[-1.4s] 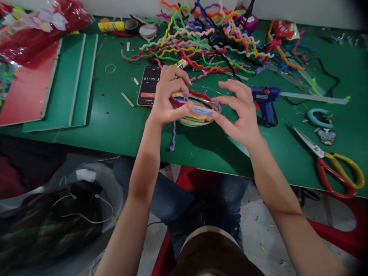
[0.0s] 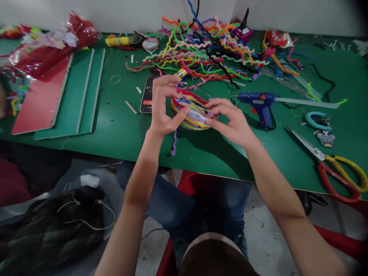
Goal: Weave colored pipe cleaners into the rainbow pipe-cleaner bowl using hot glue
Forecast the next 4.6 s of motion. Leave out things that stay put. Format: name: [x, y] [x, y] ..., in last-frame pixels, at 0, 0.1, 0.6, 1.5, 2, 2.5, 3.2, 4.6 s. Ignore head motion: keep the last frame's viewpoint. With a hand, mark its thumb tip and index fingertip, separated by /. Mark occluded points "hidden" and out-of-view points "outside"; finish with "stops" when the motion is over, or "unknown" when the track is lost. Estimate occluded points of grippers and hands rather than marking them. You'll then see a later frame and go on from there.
rainbow pipe-cleaner bowl: [193, 110] [192, 110] [190, 112] [190, 111] [189, 111] [189, 110] [189, 109] [190, 95]
pale pink pipe cleaner: [198, 117] [196, 116] [195, 122] [195, 123] [196, 126] [196, 126] [197, 125] [213, 121]
left hand: [188, 112]/[182, 98] [189, 117]/[185, 108] [194, 125]/[194, 120] [184, 122]/[188, 118] [186, 122]/[188, 123] [183, 123]/[183, 117] [172, 117]/[169, 112] [175, 113]/[170, 102]
right hand: [205, 122]/[207, 120] [204, 121]/[205, 120] [201, 122]/[202, 122] [202, 124]/[200, 122] [202, 125]/[199, 123] [203, 125]/[199, 124] [204, 125]/[200, 123] [209, 119]/[226, 96]

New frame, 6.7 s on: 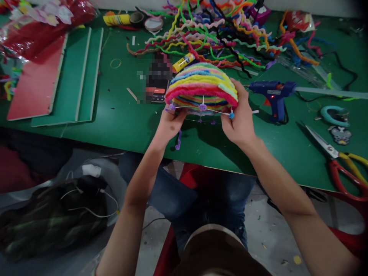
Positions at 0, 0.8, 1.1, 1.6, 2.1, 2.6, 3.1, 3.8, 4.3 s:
rainbow pipe-cleaner bowl: [201, 91] [195, 93] [195, 93] [204, 93] [201, 93] [202, 97] [200, 95] [176, 97] [186, 101]
pale pink pipe cleaner: [255, 112] [252, 121] [251, 121] [256, 116] [216, 136] [223, 116] [208, 105] [203, 100] [201, 111]
left hand: [190, 109]/[188, 100] [185, 106]/[179, 99] [185, 107]/[179, 97] [184, 122]/[174, 97] [191, 141]/[173, 89] [194, 114]/[178, 91] [189, 108]/[180, 90] unknown
right hand: [220, 111]/[229, 76] [214, 115]/[223, 82] [214, 117]/[222, 83] [221, 116]/[232, 80] [234, 96]/[219, 82] [239, 87]/[222, 89] [209, 120]/[212, 100] [201, 117]/[199, 102] [200, 117]/[199, 109]

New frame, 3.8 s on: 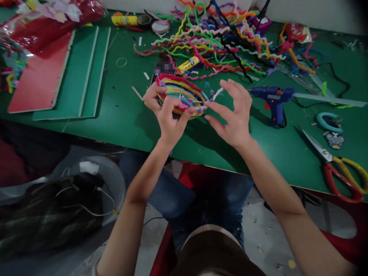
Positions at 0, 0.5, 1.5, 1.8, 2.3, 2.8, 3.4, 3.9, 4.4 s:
rainbow pipe-cleaner bowl: [182, 97] [192, 101] [198, 102] [199, 101] [204, 108] [207, 112] [206, 116] [203, 111] [203, 111]
blue hot glue gun: [275, 100] [275, 100] [275, 100] [275, 100] [275, 100] [275, 100] [275, 100] [285, 91] [304, 116]
pale pink pipe cleaner: [208, 101] [206, 111] [204, 112] [205, 112] [223, 100] [214, 105] [236, 127] [234, 99] [238, 97]
right hand: [205, 117]/[203, 103] [205, 117]/[204, 109] [203, 118]/[200, 114] [204, 117]/[202, 112] [234, 110]/[240, 102] [221, 108]/[222, 89] [268, 116]/[287, 100] [265, 103]/[266, 103] [268, 122]/[277, 125]

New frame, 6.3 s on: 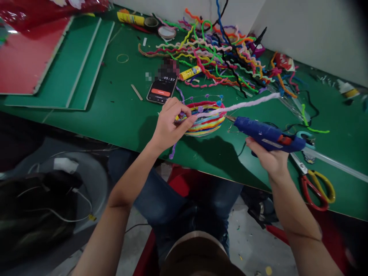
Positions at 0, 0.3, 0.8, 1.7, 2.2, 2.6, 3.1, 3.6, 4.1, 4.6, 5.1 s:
blue hot glue gun: [270, 136] [266, 133] [266, 132] [258, 126] [273, 128] stops
pale pink pipe cleaner: [236, 107] [236, 107] [235, 108] [233, 114] [231, 123] [230, 116] [213, 117] [220, 114] [225, 108] [225, 103] [226, 104]
left hand: [197, 117]/[189, 119] [197, 118]/[188, 119] [198, 117]/[189, 119] [195, 118]/[187, 119] [196, 123]/[188, 119] [195, 120]/[184, 104] [203, 135]/[197, 114] [202, 130]/[196, 115] [199, 126]/[191, 111] [197, 121]/[189, 109] [198, 123]/[189, 109]
right hand: [244, 138]/[252, 140] [242, 136]/[250, 138] [244, 136]/[250, 138] [248, 132]/[255, 125] [277, 136]/[330, 120] unknown

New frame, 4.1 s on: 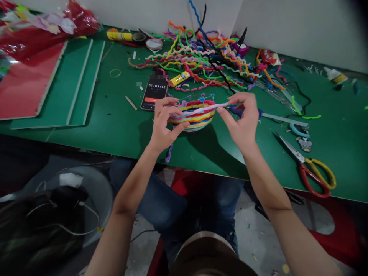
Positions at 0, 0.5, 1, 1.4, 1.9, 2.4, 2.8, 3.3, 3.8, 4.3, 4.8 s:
rainbow pipe-cleaner bowl: [194, 115] [192, 113] [192, 114] [192, 114] [192, 114] [190, 111] [186, 112] [185, 108] [189, 104] [191, 101] [193, 101]
pale pink pipe cleaner: [212, 107] [212, 103] [212, 104] [207, 104] [203, 106] [197, 107] [195, 112] [193, 115] [193, 118] stops
left hand: [190, 127]/[181, 114] [188, 123]/[179, 112] [188, 124]/[180, 113] [188, 122]/[179, 114] [186, 123]/[179, 111] [173, 112]/[170, 99] [179, 117]/[178, 109] [174, 112]/[174, 110] [190, 122]/[187, 113] [190, 121]/[182, 119] [188, 121]/[185, 126]
right hand: [221, 107]/[227, 105] [228, 109]/[232, 128] [216, 108]/[217, 101] [212, 97]/[216, 103] [210, 103]/[215, 92] [210, 105]/[214, 98] [205, 110]/[211, 103] [203, 112]/[208, 104] [200, 117]/[206, 113] [199, 117]/[201, 117] [200, 117]/[206, 114]

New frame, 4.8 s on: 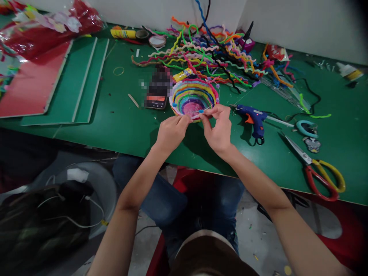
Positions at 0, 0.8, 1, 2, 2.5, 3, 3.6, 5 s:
blue hot glue gun: [256, 119] [256, 119] [256, 119] [256, 119] [256, 119] [256, 119] [253, 116] [233, 123]
pale pink pipe cleaner: [196, 117] [197, 115] [195, 115] [197, 109] [196, 111] [207, 113] [202, 103] [197, 107]
left hand: [190, 119]/[187, 124] [191, 121]/[191, 117] [194, 120]/[195, 111] [90, 85]/[107, 95] [184, 120]/[184, 106] [197, 113]/[198, 114] [196, 102]/[194, 106] [192, 102]/[192, 109]
right hand: [201, 115]/[208, 112] [198, 116]/[204, 113] [197, 118]/[200, 114] [209, 105]/[219, 100] [207, 109]/[214, 105] [218, 118]/[216, 118] [250, 120]/[256, 129] [219, 128]/[226, 136]

